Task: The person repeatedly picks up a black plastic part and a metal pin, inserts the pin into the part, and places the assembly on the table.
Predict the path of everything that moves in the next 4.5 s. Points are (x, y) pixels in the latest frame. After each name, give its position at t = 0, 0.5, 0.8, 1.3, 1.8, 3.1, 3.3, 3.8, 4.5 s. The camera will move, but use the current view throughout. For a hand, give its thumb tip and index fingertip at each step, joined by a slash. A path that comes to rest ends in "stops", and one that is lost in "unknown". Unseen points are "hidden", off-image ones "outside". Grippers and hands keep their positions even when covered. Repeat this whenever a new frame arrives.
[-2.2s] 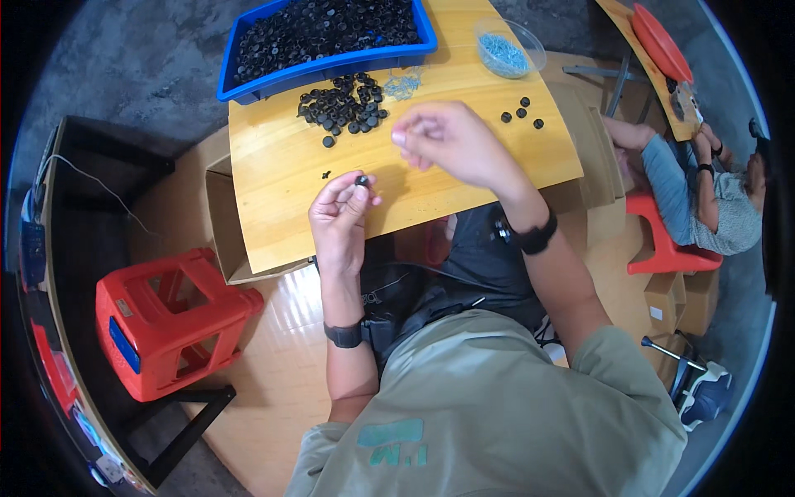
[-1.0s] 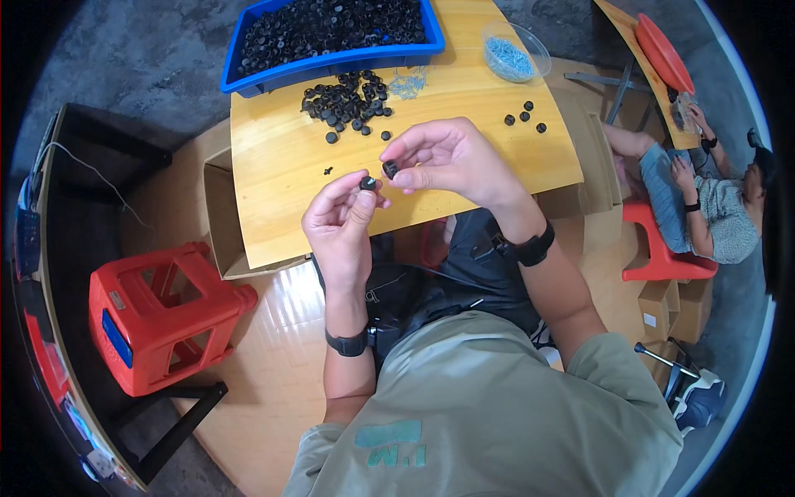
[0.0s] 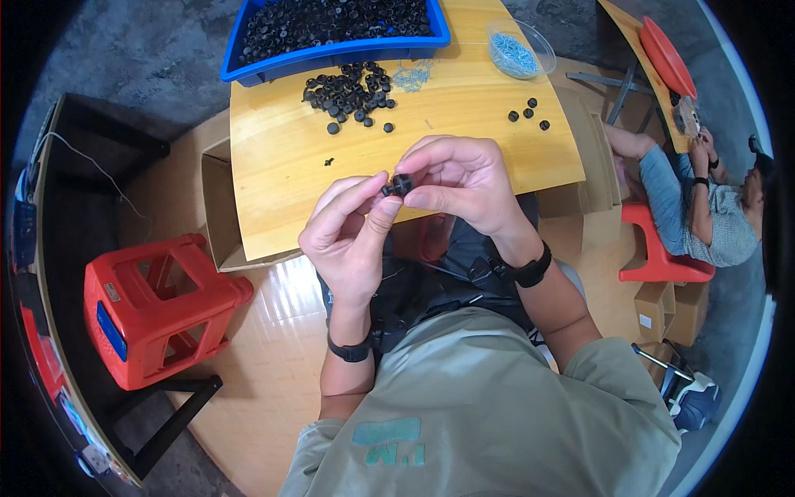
small black plastic disc with pin: (389, 189) (390, 191) (396, 194) (396, 196) (402, 204) (402, 202) (349, 190) (299, 188) (300, 188)
black plastic cap: (401, 184) (401, 188) (404, 189) (403, 190) (409, 202) (404, 199) (349, 190) (299, 188) (300, 189)
left hand: (396, 200)/(379, 173) (396, 202)/(380, 175) (404, 206)/(388, 178) (400, 205)/(385, 188) (401, 219)/(386, 198) (421, 208)/(400, 183) (356, 191)/(347, 182) (310, 180)/(299, 177) (356, 164)/(343, 147)
right hand: (413, 201)/(401, 166) (412, 205)/(402, 172) (416, 203)/(402, 171) (419, 204)/(410, 174) (423, 216)/(418, 192) (414, 207)/(410, 184) (403, 211)/(396, 190) (384, 126)/(383, 112) (353, 147)/(351, 135)

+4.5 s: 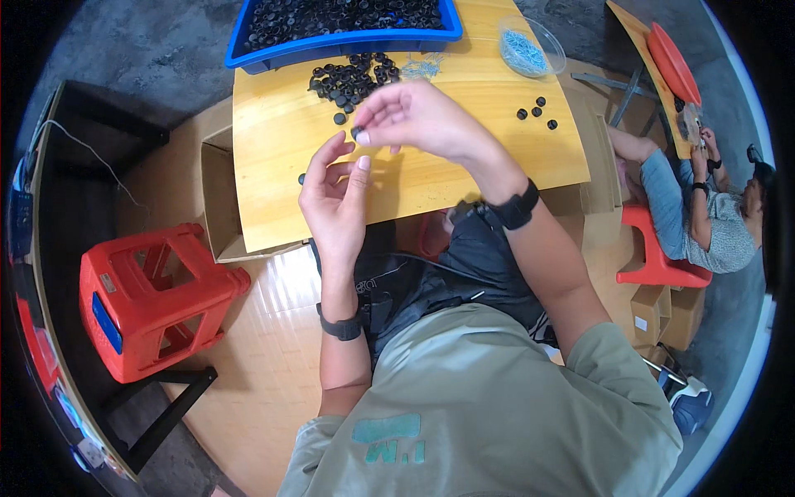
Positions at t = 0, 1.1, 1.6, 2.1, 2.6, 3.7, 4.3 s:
black plastic cap: (358, 133) (371, 161) hidden hidden hidden hidden (373, 155)
small black plastic disc: hidden (410, 155) (401, 159) (392, 163) (384, 158) (392, 161) (393, 163)
thin metal pin: (442, 117) (442, 117) (442, 117) (442, 117) (440, 116) (408, 152) hidden
left hand: (364, 156)/(351, 138) (370, 170)/(360, 163) (409, 172)/(405, 154) (395, 170)/(389, 154) (385, 167)/(378, 149) (395, 171)/(389, 149) (394, 170)/(391, 150)
right hand: (362, 138)/(359, 126) (415, 160)/(405, 150) (411, 163)/(405, 163) (463, 74)/(470, 74) (436, 114)/(444, 109) (410, 160)/(413, 154) (407, 161)/(406, 157)

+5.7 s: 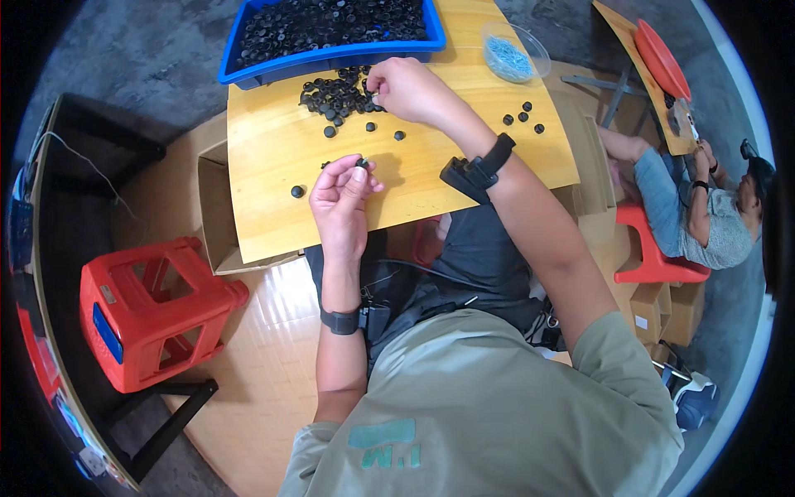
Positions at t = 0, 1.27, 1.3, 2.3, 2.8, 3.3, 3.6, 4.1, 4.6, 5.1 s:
small black plastic disc: (361, 164) (368, 177) (372, 178) (383, 191) (386, 189) (393, 195) (395, 195) (398, 196) (395, 196) (402, 196)
black plastic cap: (375, 97) (398, 168) (400, 170) (411, 179) (413, 179) (410, 188) (405, 191) stops
thin metal pin: (364, 162) (374, 175) (377, 176) (389, 190) (393, 189) (399, 192) hidden hidden hidden hidden
left hand: (357, 172)/(356, 156) (363, 186)/(361, 166) (364, 186)/(362, 167) (381, 203)/(372, 179) (387, 203)/(373, 179) (397, 210)/(379, 187) (397, 211)/(379, 187) (401, 209)/(386, 190) (396, 208)/(384, 190) (403, 214)/(388, 187)
right hand: (378, 92)/(375, 88) (401, 184)/(395, 162) (402, 183)/(397, 160) (419, 197)/(417, 171) (425, 192)/(419, 163) (422, 206)/(417, 169) (419, 207)/(417, 172) (420, 208)/(416, 179) (416, 210)/(410, 187) (416, 213)/(417, 194)

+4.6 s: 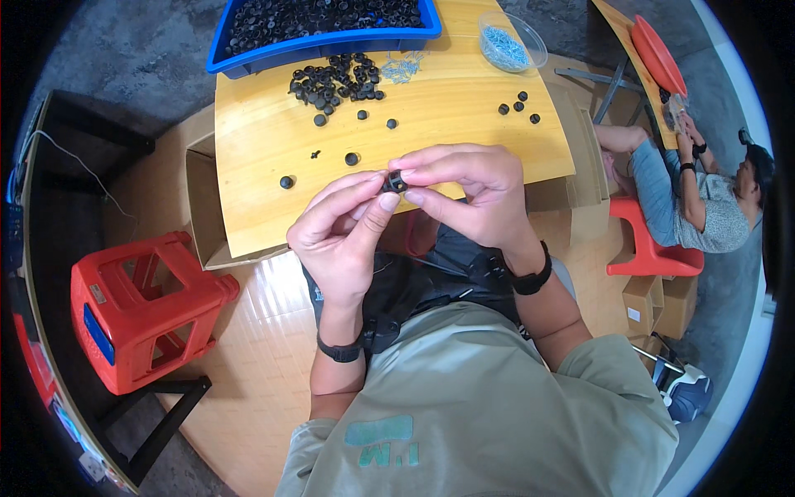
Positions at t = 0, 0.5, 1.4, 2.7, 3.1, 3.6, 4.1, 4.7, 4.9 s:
small black plastic disc: (390, 185) (398, 184) (417, 183) (277, 188) stops
black plastic cap: (396, 181) (400, 183) (418, 183) (277, 188) stops
small black plastic disc: (391, 123) (391, 123) (391, 123) (391, 123) (391, 123) (391, 123) (377, 147) (364, 158) (359, 162)
black plastic cap: (319, 119) (319, 119) (319, 119) (320, 121) (329, 136) (301, 163) (323, 170) (354, 181) hidden
left hand: (390, 197)/(378, 179) (398, 204)/(383, 176) (399, 196)/(392, 173) (341, 169)/(330, 167) (339, 169)/(322, 153) (301, 169)/(296, 153) (347, 169)/(358, 152) (358, 158)/(367, 148) (341, 162)/(360, 154)
right hand: (411, 200)/(406, 176) (411, 203)/(414, 182) (413, 196)/(419, 173) (333, 121)/(326, 119) (340, 142)/(337, 132) (405, 132)/(402, 119) (385, 150)/(384, 146) (365, 154)/(357, 168) (374, 143)/(375, 152)

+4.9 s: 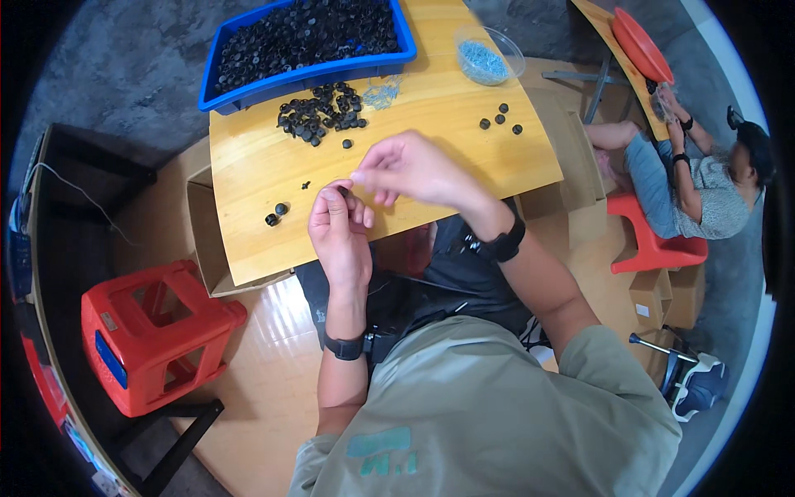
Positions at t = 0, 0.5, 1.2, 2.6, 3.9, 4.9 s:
black plastic cap: (340, 187) (340, 187) (340, 187) (340, 187) (336, 174) (356, 192)
small black plastic disc: (343, 191) (345, 187) (349, 187) (351, 201) (309, 190) (340, 202)
thin metal pin: hidden hidden hidden (357, 200) (314, 187) (348, 197)
left hand: (329, 192)/(346, 182) (333, 187)/(347, 176) (340, 188)/(346, 174) (339, 201)/(353, 189) (304, 197)/(317, 185) (333, 209)/(347, 191)
right hand: (358, 171)/(361, 179) (414, 68)/(416, 67) (428, 92)/(430, 93) (369, 205)/(357, 190) (342, 189)/(339, 172) (361, 208)/(355, 179)

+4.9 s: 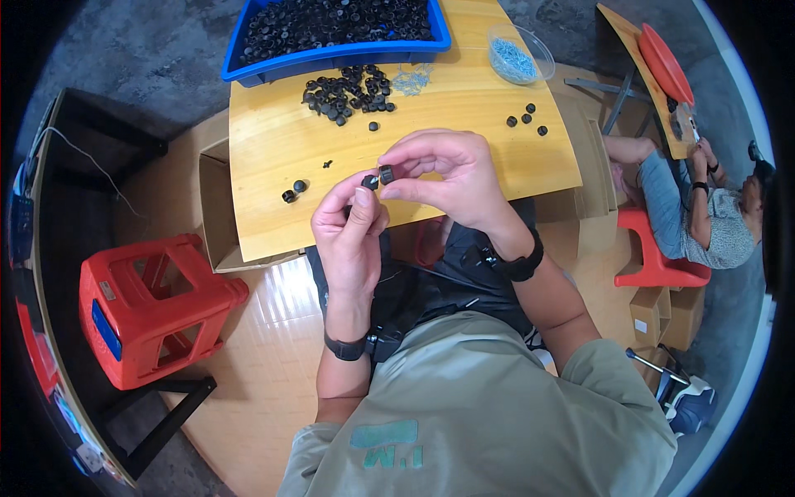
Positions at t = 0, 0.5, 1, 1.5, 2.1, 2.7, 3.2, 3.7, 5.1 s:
black plastic cap: (386, 174) (389, 187) (397, 195) (400, 197) (403, 194) (405, 192) (410, 197) stops
small black plastic disc: (369, 183) (378, 192) (386, 199) (390, 201) (395, 201) (397, 200) (403, 204) stops
black plastic cap: (347, 211) (341, 222) (342, 230) (345, 235) (347, 238) hidden hidden hidden hidden
left hand: (359, 190)/(374, 173) (383, 200)/(372, 181) (389, 208)/(378, 187) (397, 212)/(382, 190) (404, 212)/(380, 199) (405, 208)/(383, 196) (407, 213)/(387, 201) (406, 214)/(384, 201) (407, 215)/(390, 204)
right hand: (389, 192)/(384, 162) (395, 207)/(388, 172) (401, 214)/(393, 181) (407, 214)/(394, 183) (414, 202)/(406, 183) (419, 195)/(409, 179) (424, 200)/(414, 182) (424, 201)/(414, 183) (425, 211)/(417, 195)

